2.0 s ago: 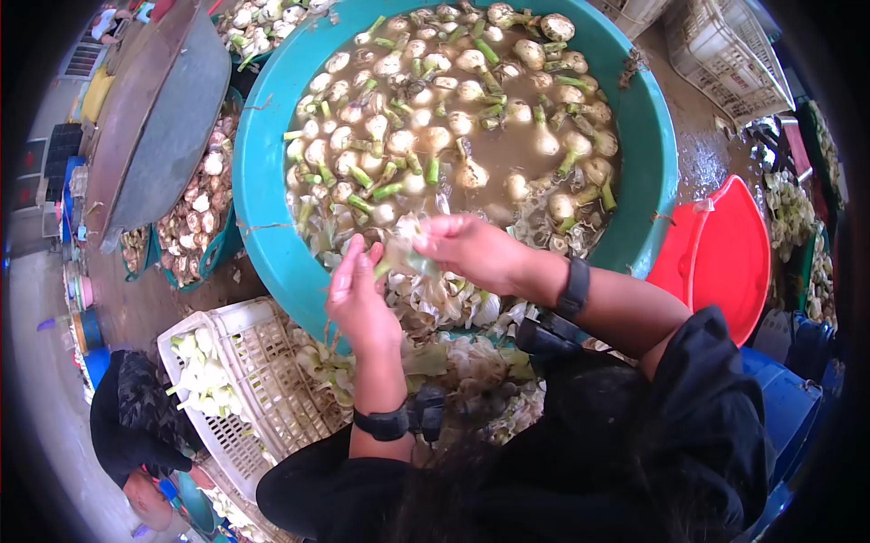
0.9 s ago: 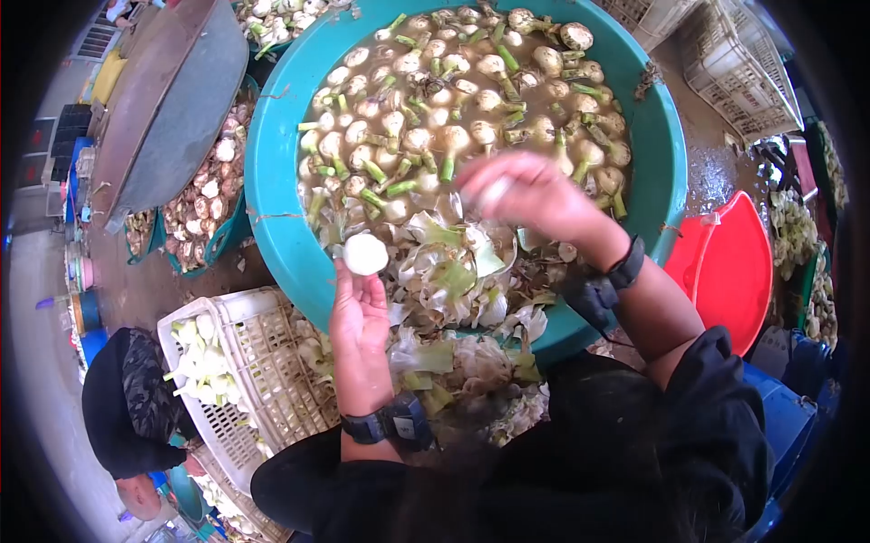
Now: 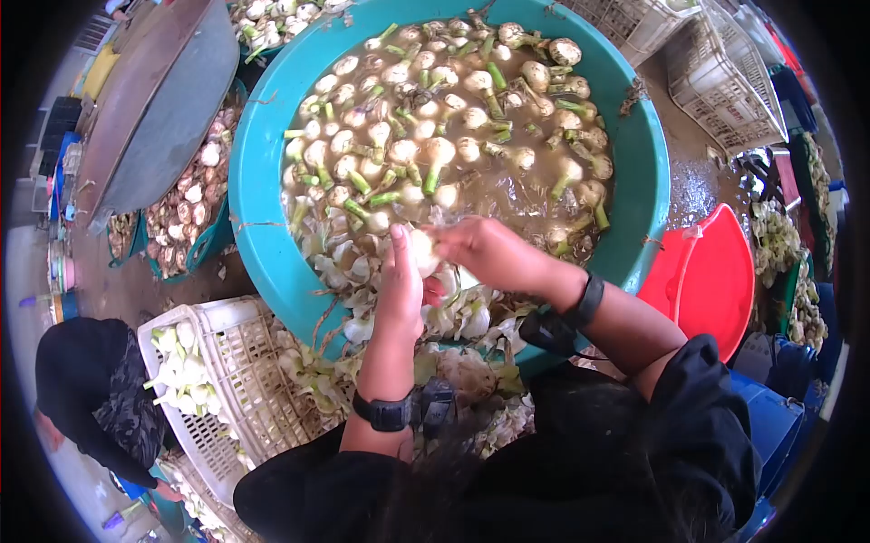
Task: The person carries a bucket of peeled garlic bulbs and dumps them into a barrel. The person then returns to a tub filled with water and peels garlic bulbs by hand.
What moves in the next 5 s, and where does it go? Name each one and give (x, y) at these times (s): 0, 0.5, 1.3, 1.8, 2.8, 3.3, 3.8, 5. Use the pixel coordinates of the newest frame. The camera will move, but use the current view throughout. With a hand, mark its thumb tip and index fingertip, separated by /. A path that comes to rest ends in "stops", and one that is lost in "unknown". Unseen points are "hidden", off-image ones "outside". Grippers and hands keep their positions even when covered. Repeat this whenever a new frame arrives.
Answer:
garlic bulb with stalk: (420, 252) (411, 256) (354, 258) (361, 267) hidden hidden hidden hidden
garlic bulb with stalk: hidden hidden hidden hidden (372, 299) (400, 287) (329, 280) hidden
left hand: (396, 223)/(426, 237) (396, 238)/(408, 226) (325, 263)/(340, 250) (329, 272)/(340, 259) (369, 270)/(375, 281) (399, 299)/(386, 256) (302, 288)/(323, 274) (398, 210)/(407, 215)
right hand: (443, 240)/(442, 241) (428, 243)/(429, 262) (493, 176)/(472, 170) (453, 213)/(458, 219) (404, 301)/(402, 291) (411, 272)/(410, 281) (495, 224)/(473, 227) (435, 263)/(446, 262)

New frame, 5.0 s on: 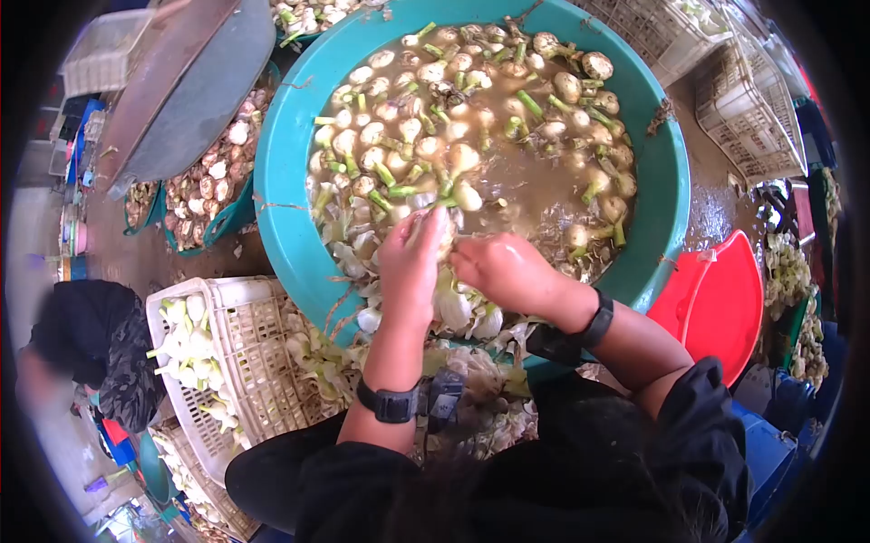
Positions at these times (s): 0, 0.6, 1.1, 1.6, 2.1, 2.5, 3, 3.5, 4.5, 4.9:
garlic bulb with stalk: (438, 236) (427, 270) (355, 250) (190, 417) hidden hidden hidden hidden hidden hidden
garlic bulb with stalk: hidden hidden hidden hidden (428, 238) (416, 261) (417, 287) (440, 281) (371, 248) (411, 254)
left hand: (427, 204)/(434, 210) (435, 266)/(425, 240) (332, 259)/(349, 252) (197, 401)/(201, 392) (421, 229)/(423, 238) (397, 248)/(410, 239) (430, 299)/(385, 240) (428, 294)/(431, 268) (366, 285)/(352, 281) (427, 291)/(419, 289)
right hand: (457, 260)/(468, 260) (439, 261)/(453, 264) (479, 273)/(469, 273) (487, 204)/(488, 195) (437, 264)/(447, 268) (429, 254)/(432, 276) (430, 274)/(436, 273) (441, 263)/(444, 274) (523, 218)/(525, 216) (450, 260)/(464, 260)

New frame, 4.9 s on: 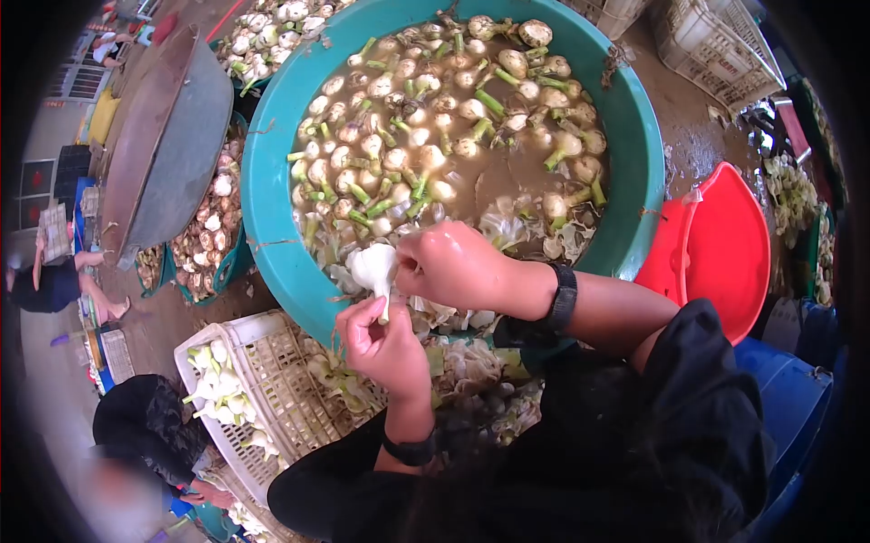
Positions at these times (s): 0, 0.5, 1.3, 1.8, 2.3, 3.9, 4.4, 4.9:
garlic bulb with stalk: (372, 266) (372, 279) (364, 301) (756, 296) hidden hidden hidden hidden
garlic bulb with stalk: hidden hidden hidden hidden (423, 260) (383, 263) (374, 286) hidden
left hand: (394, 296)/(385, 296) (365, 298)/(360, 302) (339, 319)/(346, 315) (346, 304)/(358, 288) (410, 237)/(430, 241) (394, 285)/(382, 281) (340, 297)/(348, 294) (252, 374)/(258, 358)
right hand: (409, 264)/(424, 260) (398, 276)/(415, 269) (419, 270)/(429, 265) (540, 183)/(527, 179) (456, 278)/(467, 272) (418, 266)/(437, 264) (407, 272)/(424, 260) (544, 163)/(532, 171)

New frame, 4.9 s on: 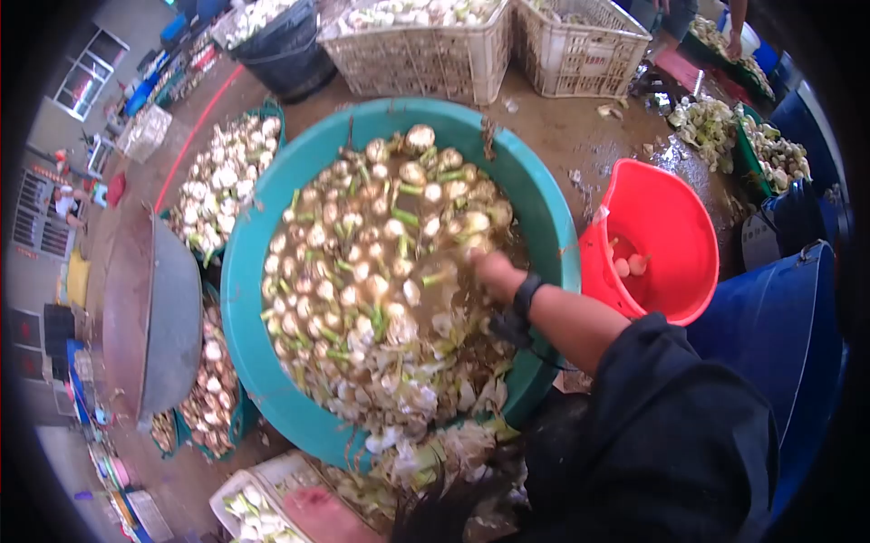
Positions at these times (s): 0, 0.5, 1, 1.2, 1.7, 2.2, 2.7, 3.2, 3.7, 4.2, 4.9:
garlic bulb with stalk: (477, 250) (368, 388) (399, 400) (381, 366) (339, 415) (346, 415) outside hidden hidden hidden hidden
garlic bulb with stalk: hidden hidden hidden hidden hidden hidden hidden (357, 397) (373, 407) (350, 397) (292, 525)
left hand: (286, 502)/(288, 489) (343, 386)/(364, 370) (406, 396)/(391, 373) (394, 390)/(365, 369) (326, 412)/(340, 402) (325, 417)/(342, 405) outside (346, 387)/(346, 379) (360, 395)/(361, 378) (346, 403)/(341, 391) (297, 509)/(297, 500)
right hand: (467, 251)/(461, 262) (395, 393)/(403, 391) (393, 380)/(402, 377) (388, 351)/(386, 359) (408, 253)/(382, 262) (423, 376)/(400, 366) (456, 249)/(452, 221) (386, 395)/(386, 393) (383, 392)/(393, 395) (378, 378)/(376, 388) (438, 303)/(435, 296)

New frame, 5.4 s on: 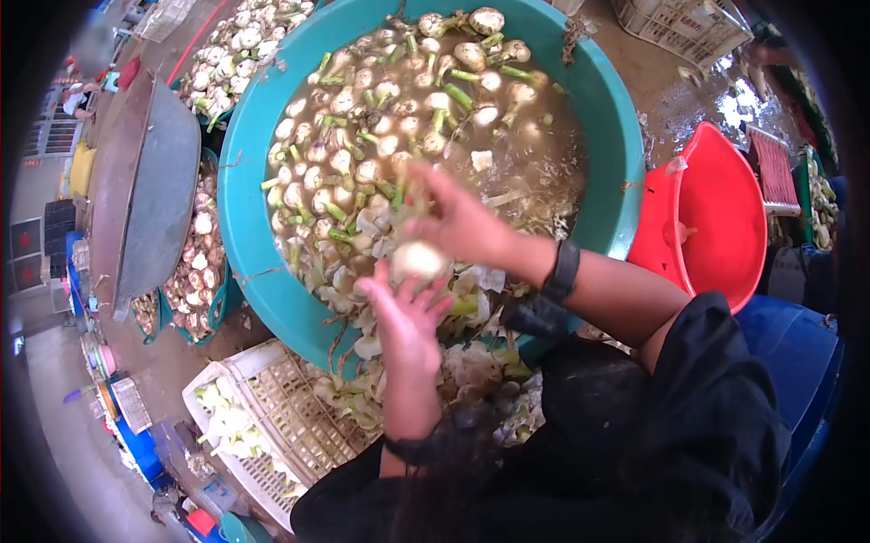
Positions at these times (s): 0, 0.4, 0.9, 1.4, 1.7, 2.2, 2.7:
garlic bulb with stalk: (417, 262) (387, 317) (397, 300) (362, 293) (365, 291) (349, 299) (294, 375)
left hand: (350, 280)/(391, 267) (375, 289)/(385, 283) (404, 311)/(390, 267) (358, 309)/(342, 303) (382, 309)/(376, 307) (360, 315)/(346, 324) (277, 392)/(282, 376)
right hand: (418, 209)/(414, 187) (422, 302)/(424, 294) (399, 279)/(411, 287) (420, 221)/(427, 221) (397, 291)/(405, 287) (385, 298)/(396, 291) (369, 287)/(382, 274)

